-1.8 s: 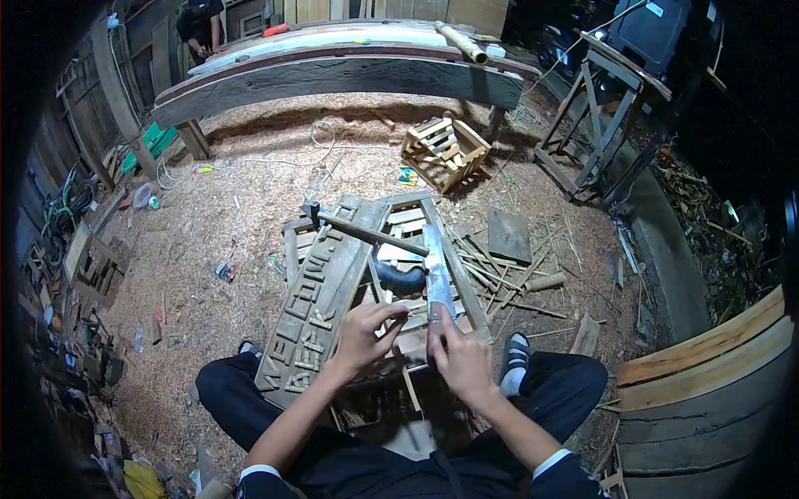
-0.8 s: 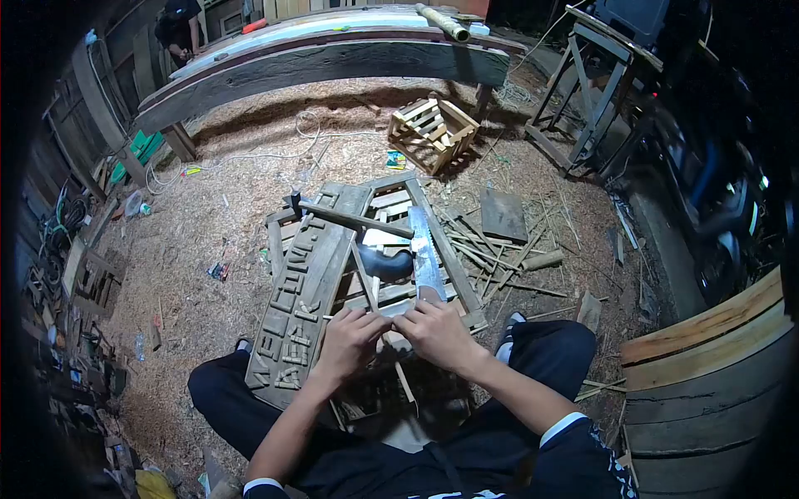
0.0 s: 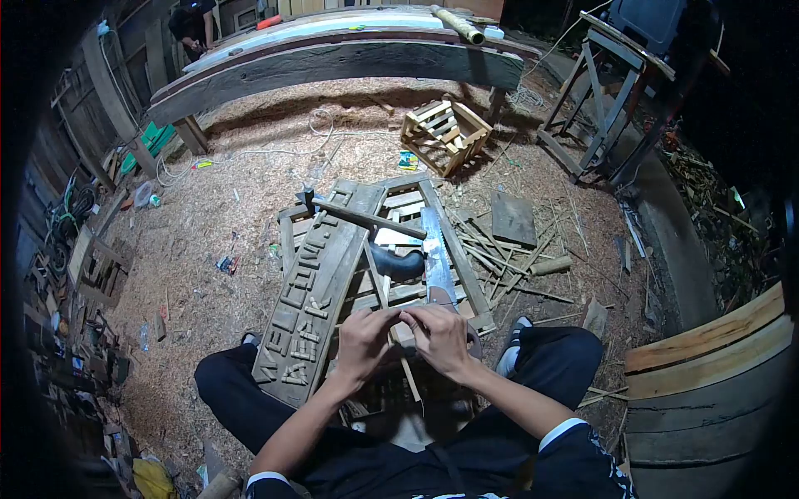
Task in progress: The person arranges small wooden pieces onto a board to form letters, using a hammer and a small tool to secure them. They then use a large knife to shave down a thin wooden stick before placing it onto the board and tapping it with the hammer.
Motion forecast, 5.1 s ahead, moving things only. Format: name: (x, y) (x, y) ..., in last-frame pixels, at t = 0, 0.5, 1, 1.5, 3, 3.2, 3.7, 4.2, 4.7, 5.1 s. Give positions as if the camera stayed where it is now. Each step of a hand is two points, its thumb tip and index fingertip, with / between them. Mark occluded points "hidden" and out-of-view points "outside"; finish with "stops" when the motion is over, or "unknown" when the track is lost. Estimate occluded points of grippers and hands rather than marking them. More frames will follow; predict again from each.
wooden sign board with stick letters: (316, 292) (316, 292) (316, 292) (316, 292) (318, 288) (319, 289) (353, 289) (405, 338) (414, 333) (407, 324)
long thin wooden stick: (392, 327) (392, 327) (392, 327) (391, 308) (355, 291) stops
left hand: (385, 327)/(396, 307) (393, 324)/(392, 297) (393, 322)/(391, 301) (393, 314)/(390, 288) (334, 316)/(293, 263) (333, 322)/(296, 266) (351, 343)/(320, 280) (384, 391)/(392, 319) (399, 381)/(410, 316) (394, 367)/(405, 298)
right hand: (405, 314)/(406, 309) (405, 310)/(406, 306) (415, 325)/(424, 322) (421, 339)/(425, 331) (415, 297)/(411, 284) (405, 292)/(403, 282) (410, 318)/(412, 309) (414, 330)/(416, 319) (418, 340)/(419, 329) (414, 324)/(414, 312)

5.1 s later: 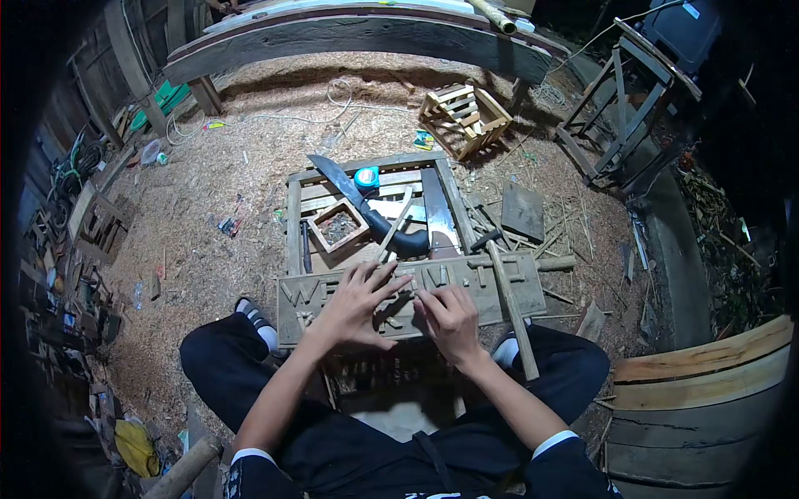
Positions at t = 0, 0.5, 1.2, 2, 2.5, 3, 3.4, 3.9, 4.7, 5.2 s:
small wooden letter piece: (415, 293) (402, 303) (402, 317) (370, 326) (364, 328) stops
left hand: (393, 345)/(413, 274) (382, 337)/(381, 266) (393, 321)/(378, 267) (357, 330)/(354, 280) unknown
right hand: (419, 302)/(420, 290) (408, 309)/(406, 292) (407, 310)/(409, 298) (378, 326)/(379, 315) (370, 330)/(371, 319) stops

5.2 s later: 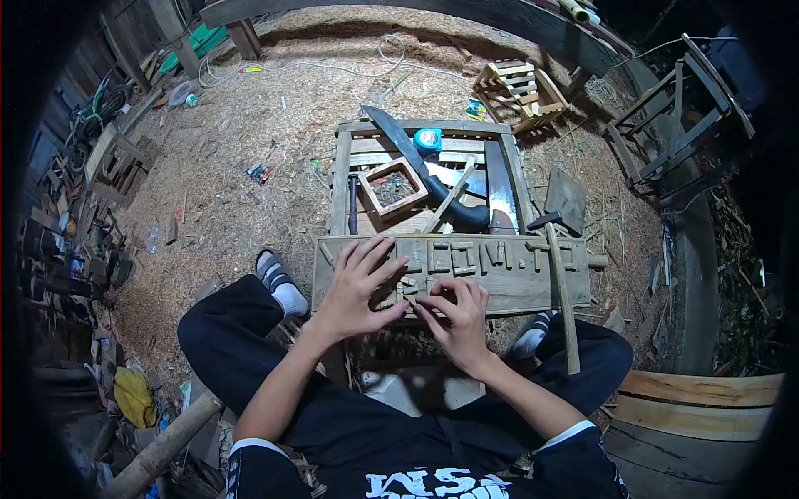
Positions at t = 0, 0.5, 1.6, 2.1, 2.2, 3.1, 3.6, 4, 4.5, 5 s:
hammer with wooden handle: (562, 289) (562, 289) (562, 289) (562, 289) (562, 289) (566, 279) (510, 295) (470, 315) (471, 321) (468, 328)
small wooden letter piece: (412, 303) (411, 303) (414, 302) (414, 302) (413, 302) (428, 302) (437, 302) hidden hidden hidden
left hand: (401, 301)/(406, 253) (405, 298)/(402, 251) (407, 298)/(406, 277) (407, 295)/(400, 268) (405, 295)/(403, 268) (506, 321)/(525, 300) (421, 314)/(425, 261) (393, 318)/(388, 248) (410, 315)/(409, 287) (404, 308)/(398, 278)
right hand: (423, 309)/(424, 295) (421, 309)/(422, 297) (421, 309)/(421, 296) (421, 309)/(421, 295) (422, 308)/(422, 293) (550, 305)/(563, 275) (507, 313)/(512, 281) (464, 322)/(459, 297) (461, 324)/(461, 301) (455, 329)/(453, 307)

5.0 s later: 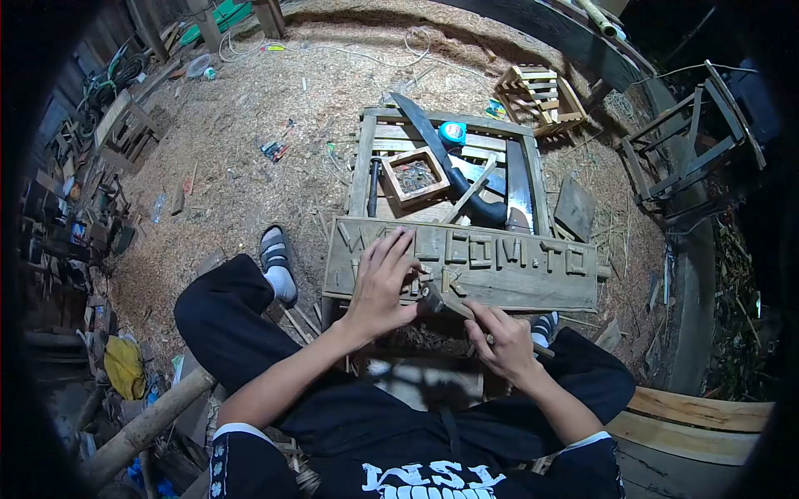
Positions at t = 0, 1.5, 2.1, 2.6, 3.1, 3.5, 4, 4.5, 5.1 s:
left hand: (418, 295)/(416, 264) (431, 295)/(416, 246) stops

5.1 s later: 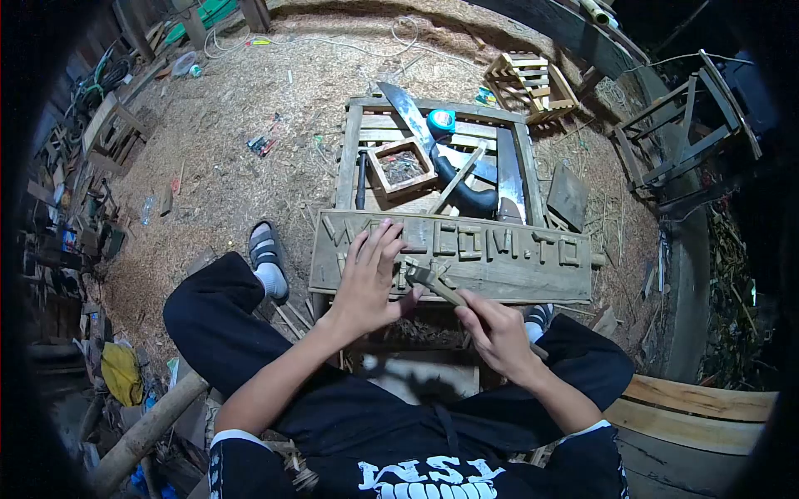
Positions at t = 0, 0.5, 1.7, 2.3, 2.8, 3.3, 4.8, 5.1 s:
hammer with wooden handle: (473, 311) (475, 312) (479, 307) (486, 295) (479, 301) (474, 313) (489, 292) (493, 285)
left hand: (416, 286)/(404, 238) (411, 286)/(404, 237) (398, 300)/(384, 215) (399, 300)/(380, 211) (398, 302)/(379, 212) (400, 301)/(380, 212) (414, 288)/(405, 268) (407, 288)/(397, 259)
right hand: (461, 308)/(462, 290) (460, 310)/(462, 288) (465, 307)/(460, 282) (466, 306)/(464, 280) (463, 310)/(460, 286) (464, 309)/(462, 284) (481, 285)/(483, 262) (486, 281)/(486, 260)

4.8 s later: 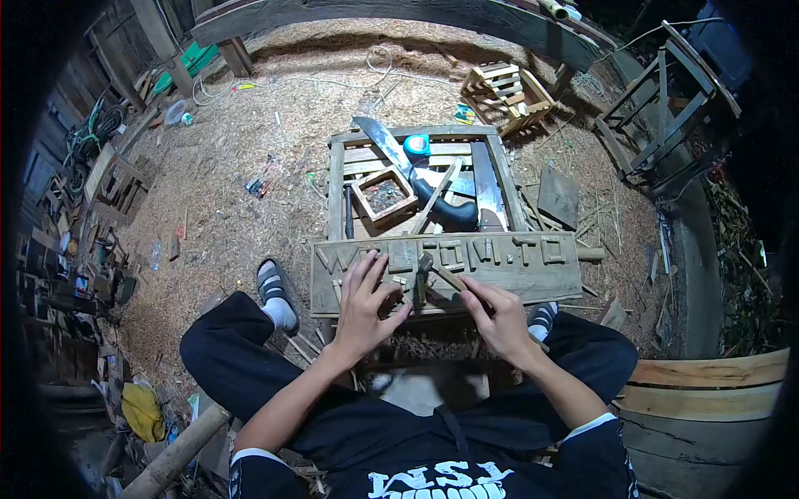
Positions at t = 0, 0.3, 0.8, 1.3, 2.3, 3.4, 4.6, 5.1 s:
hammer with wooden handle: (473, 298) (477, 291) (477, 291) (487, 269) (477, 261) (488, 245) (466, 307) (467, 315)
left hand: (405, 303)/(395, 286) (398, 304)/(385, 279) (407, 317)/(400, 284) (383, 318)/(373, 238) (388, 322)/(383, 269) (329, 264)/(332, 243) (351, 274)/(354, 246) (350, 273)/(354, 247)
right hand: (465, 293)/(464, 272) (468, 288)/(467, 270) (467, 288)/(466, 269) (478, 273)/(476, 243) (455, 319)/(446, 247) (486, 251)/(484, 228) (453, 308)/(445, 286) (449, 317)/(437, 296)

